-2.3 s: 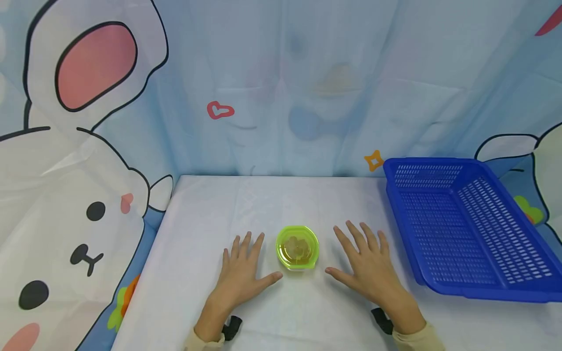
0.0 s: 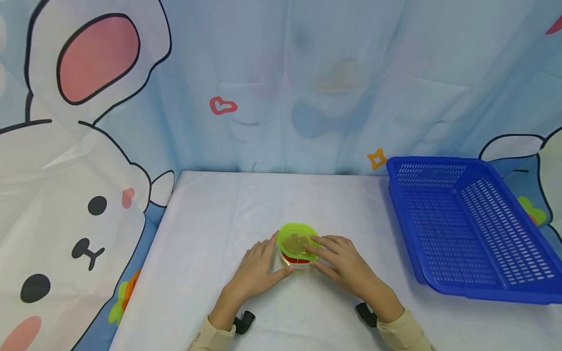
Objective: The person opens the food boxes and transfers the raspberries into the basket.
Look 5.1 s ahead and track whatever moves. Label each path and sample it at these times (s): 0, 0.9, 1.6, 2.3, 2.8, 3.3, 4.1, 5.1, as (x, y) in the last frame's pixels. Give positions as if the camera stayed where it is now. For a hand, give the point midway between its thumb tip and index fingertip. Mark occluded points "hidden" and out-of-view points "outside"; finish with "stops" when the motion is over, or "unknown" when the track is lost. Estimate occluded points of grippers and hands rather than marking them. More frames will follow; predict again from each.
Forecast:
green plastic lid: (299, 242) (309, 222) (318, 201) (314, 206) stops
right hand: (323, 253) (339, 233) (345, 206) (342, 206) (346, 208) (348, 210) (339, 214) (321, 231)

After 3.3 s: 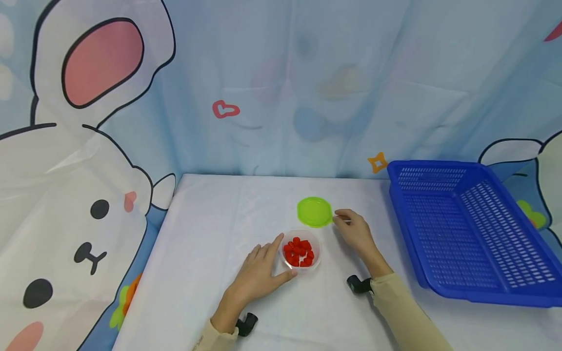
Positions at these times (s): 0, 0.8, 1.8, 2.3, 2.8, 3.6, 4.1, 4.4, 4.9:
red raspberry: hidden hidden hidden hidden (304, 243) (303, 242) (304, 239) (308, 232) (341, 205)
right hand: (349, 213) (340, 217) (322, 234) (319, 239) (320, 242) (319, 240) (321, 236) (325, 229) (357, 204)

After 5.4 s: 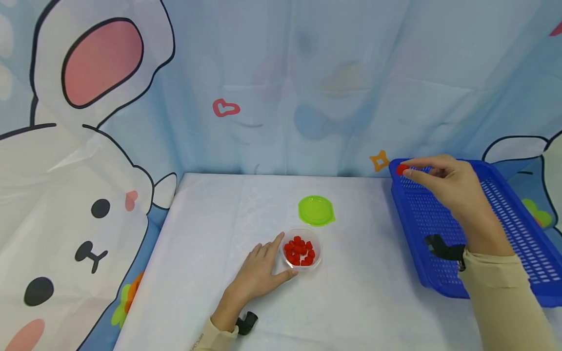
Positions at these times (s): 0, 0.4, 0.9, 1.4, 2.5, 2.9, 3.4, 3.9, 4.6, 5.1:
red raspberry: (402, 170) (422, 162) (417, 186) (411, 196) stops
right hand: (417, 169) (434, 160) (429, 183) (428, 191) (390, 168) (365, 181) (346, 196) (331, 213) (320, 232) (315, 243)

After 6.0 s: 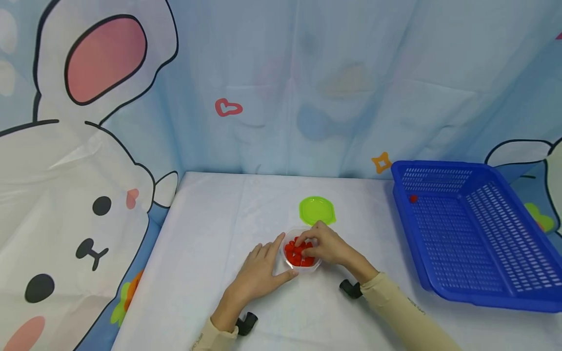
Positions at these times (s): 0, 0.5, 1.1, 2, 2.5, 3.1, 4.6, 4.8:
red raspberry: (299, 249) (298, 247) (298, 245) (307, 235) (315, 228) (339, 209) (430, 184) (426, 192)
right hand: (315, 248) (315, 246) (315, 244) (323, 233) (331, 224) (356, 205) (441, 183) (438, 189)

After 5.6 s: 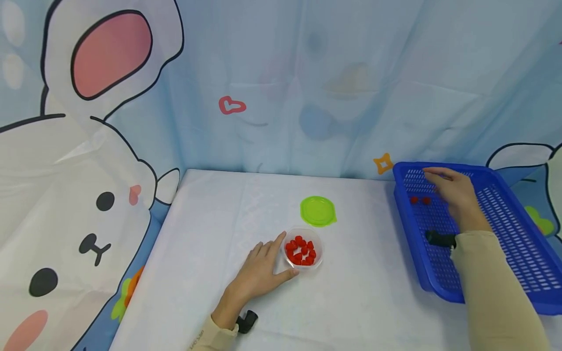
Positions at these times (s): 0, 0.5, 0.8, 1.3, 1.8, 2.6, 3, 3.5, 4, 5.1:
red raspberry: (291, 247) (291, 247) (291, 247) (291, 247) (291, 247) (291, 247) (291, 247) (291, 246) (292, 244) (312, 224)
right hand: (434, 170) (411, 165) (387, 178) (354, 197) (330, 220) (310, 239) (308, 243) (307, 243) (308, 242) (327, 223)

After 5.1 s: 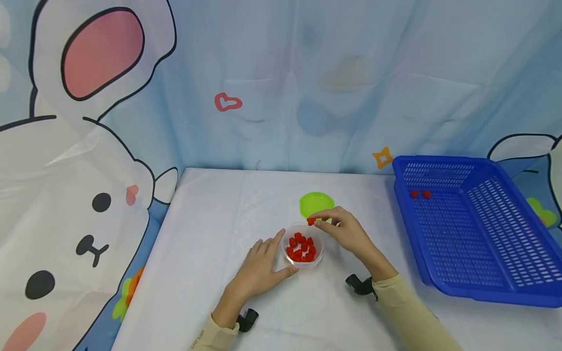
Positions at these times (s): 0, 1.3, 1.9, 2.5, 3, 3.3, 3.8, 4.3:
red raspberry: (311, 221) (428, 166) (437, 186) (434, 196) stops
right hand: (326, 220) (440, 167) (455, 186) (456, 181) (433, 158) (413, 163) (367, 187) (337, 216)

